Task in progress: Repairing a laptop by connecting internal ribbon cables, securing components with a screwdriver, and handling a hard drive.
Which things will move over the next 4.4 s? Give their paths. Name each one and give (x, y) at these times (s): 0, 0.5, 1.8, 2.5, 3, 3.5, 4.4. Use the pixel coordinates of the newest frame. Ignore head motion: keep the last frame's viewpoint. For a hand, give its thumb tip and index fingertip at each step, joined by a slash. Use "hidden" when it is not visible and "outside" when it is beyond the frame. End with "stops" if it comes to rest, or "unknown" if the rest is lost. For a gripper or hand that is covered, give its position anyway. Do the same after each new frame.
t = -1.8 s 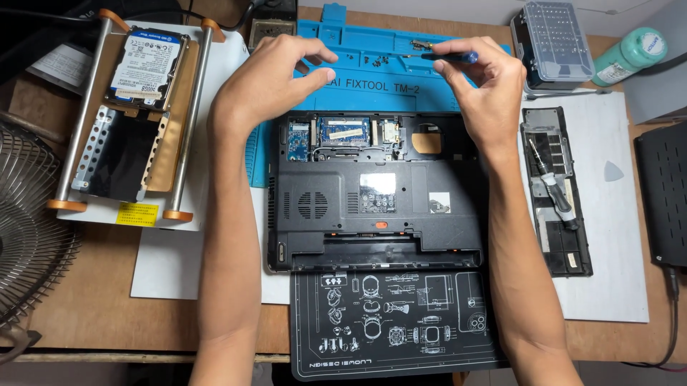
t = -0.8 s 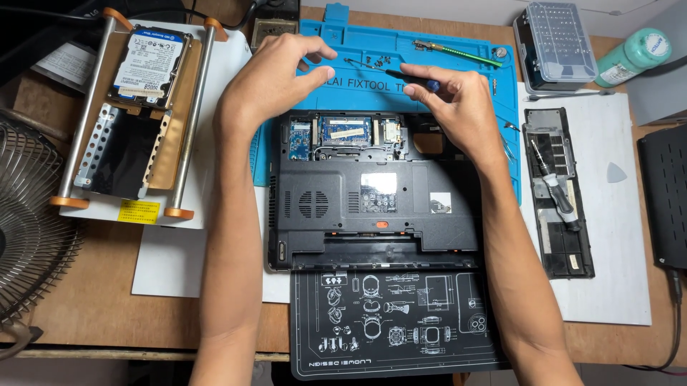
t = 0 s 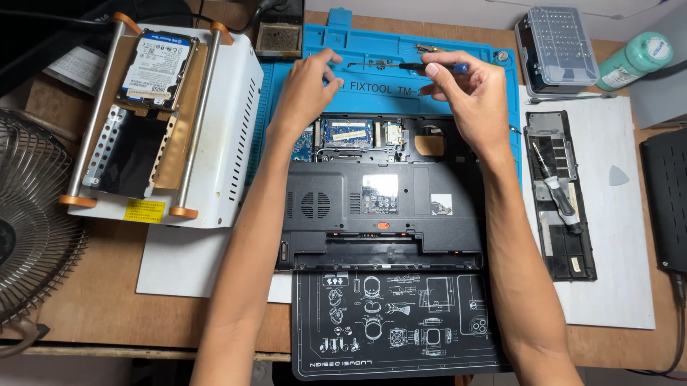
black screwdriver with blue cap: (419, 66) (423, 64) (433, 63) (411, 108) (406, 114) (410, 117) (415, 113)
left hand: (343, 83)/(340, 64) (356, 69)/(352, 63) (318, 84)/(323, 73) (349, 178)/(336, 158) (343, 179)/(336, 179) (351, 185)/(341, 181) (350, 185)/(341, 184)
right hand: (427, 65)/(422, 59) (432, 63)/(426, 57) (445, 56)/(436, 56) (421, 80)/(413, 100) (414, 86)/(410, 104) (419, 89)/(417, 106) (430, 82)/(423, 97)

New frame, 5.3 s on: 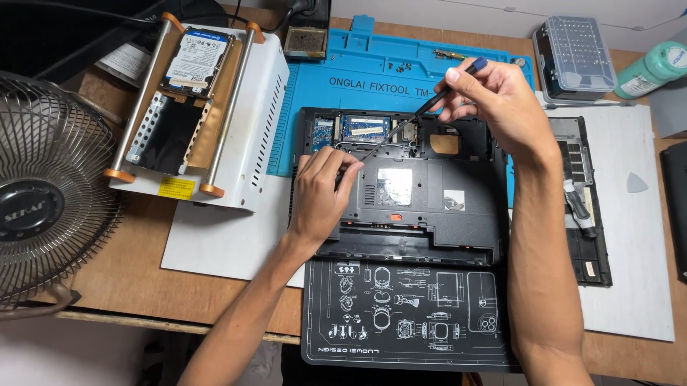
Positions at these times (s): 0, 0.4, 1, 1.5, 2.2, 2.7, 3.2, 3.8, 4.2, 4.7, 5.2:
black screwdriver with blue cap: (432, 103) (432, 101) (429, 88) (440, 81) (333, 263) (310, 258) (303, 270) (303, 266) (288, 260) (290, 258) (459, 191)
left hand: (359, 164)/(355, 167) (358, 163)/(356, 168) (355, 159)/(350, 164) (342, 155)/(340, 133) (342, 152)/(350, 151) (349, 149)/(353, 146) (350, 148)/(354, 146) (349, 150)/(352, 146) (351, 150)/(355, 148) (354, 153)/(355, 153) (355, 159)/(357, 159)
right hand: (446, 75)/(438, 91) (448, 74)/(439, 90) (438, 70)/(457, 54) (457, 66)/(518, 30) (340, 269)/(336, 267) (318, 263)/(321, 254) (297, 280)/(312, 269) (298, 280)/(303, 270) (295, 272)/(289, 265) (304, 269)/(291, 262) (464, 186)/(482, 183)

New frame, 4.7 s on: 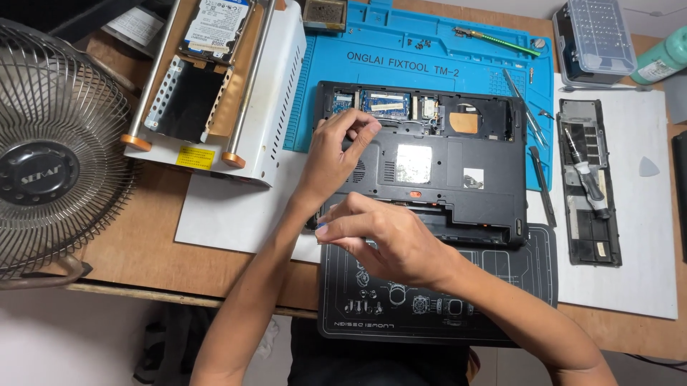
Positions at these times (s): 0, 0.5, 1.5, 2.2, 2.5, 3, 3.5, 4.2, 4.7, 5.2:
black screwdriver with blue cap: (321, 226) (490, 163) (484, 154) (492, 154) (491, 155) (489, 156) (491, 157) stops
left hand: (378, 127)/(377, 128) (377, 133)/(379, 134) (387, 154)/(388, 143) (391, 154)/(393, 145) (396, 155)/(393, 146) (395, 153)/(392, 151) stops
right hand: (334, 238)/(324, 230) (496, 159)/(515, 155) (502, 151)/(519, 152) (514, 151)/(528, 151) (513, 151)/(527, 151) (511, 154)/(525, 152) (512, 154)/(527, 152) (515, 155)/(530, 151) stops

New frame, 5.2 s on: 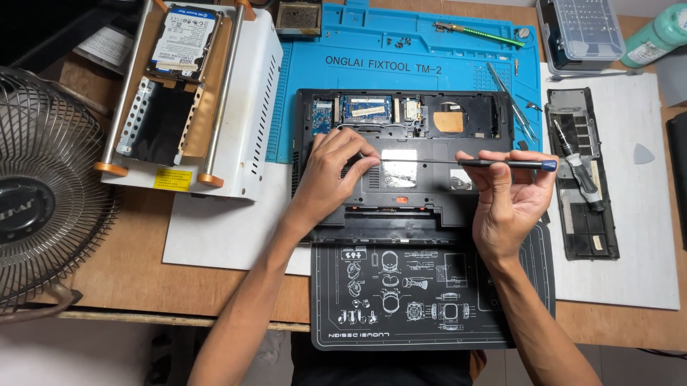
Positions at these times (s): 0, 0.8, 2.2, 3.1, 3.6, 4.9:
black screwdriver with blue cap: (478, 163) (477, 165) (485, 157) (553, 224) (570, 258) (570, 255)
left hand: (378, 160)/(375, 163) (377, 156)/(377, 161) (371, 165)/(367, 162) (379, 174)/(387, 182) (404, 196)/(415, 200) (402, 194)/(412, 201)
right hand: (502, 161)/(516, 155) (501, 165)/(516, 160) (508, 159)/(531, 154) (587, 223)/(636, 237) (585, 263)/(628, 273) (596, 267)/(633, 265)

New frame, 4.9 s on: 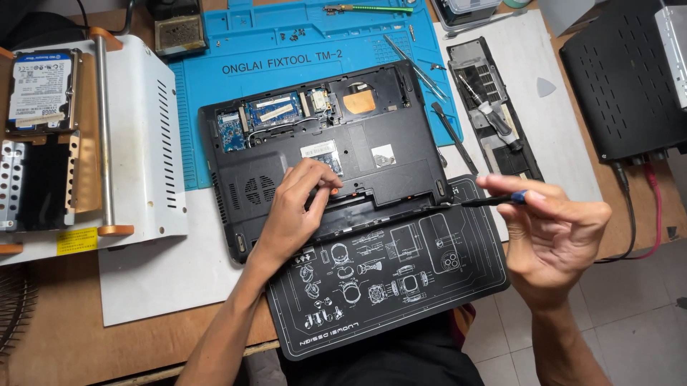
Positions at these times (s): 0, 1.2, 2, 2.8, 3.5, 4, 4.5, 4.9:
black screwdriver with blue cap: (481, 202) (417, 164) (418, 161) (351, 238) (350, 243) (344, 244) (342, 245) (353, 228)
left hand: (326, 185)/(337, 190) (321, 178)/(323, 175) (314, 176)/(316, 173) (289, 161)/(298, 155) (283, 159)/(293, 153) (284, 157)/(295, 150) stops
right hand: (506, 206)/(531, 196) (429, 159)/(481, 150) (437, 157)/(494, 154) (365, 236)/(375, 239) (357, 251)/(356, 252) (356, 249)/(360, 249) (343, 257)/(353, 252) (337, 233)/(340, 217)

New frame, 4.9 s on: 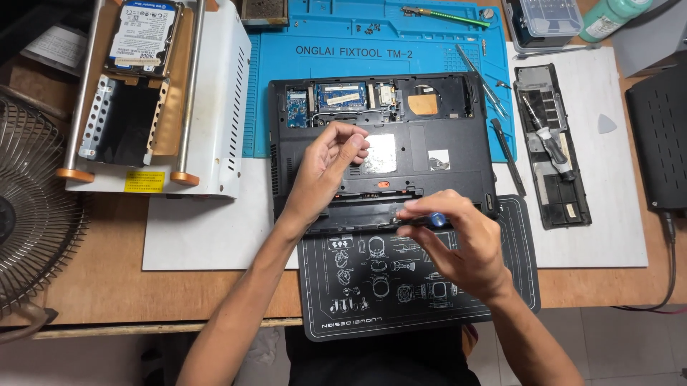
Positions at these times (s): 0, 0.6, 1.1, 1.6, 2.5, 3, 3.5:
black screwdriver with blue cap: (419, 221) (478, 88) (374, 71) (229, 31) (139, 17) (353, 81) (401, 156)
hard drive with white and blue label: (144, 36) (144, 36) (144, 36) (144, 36) (127, 40) (311, 86) (374, 149)
black and metal hard drive caddy: (123, 120) (123, 120) (123, 120) (123, 120) (123, 120) (206, 119) (350, 86)
left hand: (359, 139)/(366, 134) (359, 141)/(367, 136) (363, 149)/(370, 146) (183, 125)/(172, 111) (132, 131)/(78, 107) (224, 140)/(166, 94) (369, 104)/(348, 54)
right hand: (399, 223)/(410, 207) (489, 95)/(494, 91) (384, 62)/(379, 57) (202, 68)/(227, 49) (147, 80)/outside (314, 136)/(343, 72) (381, 194)/(395, 145)

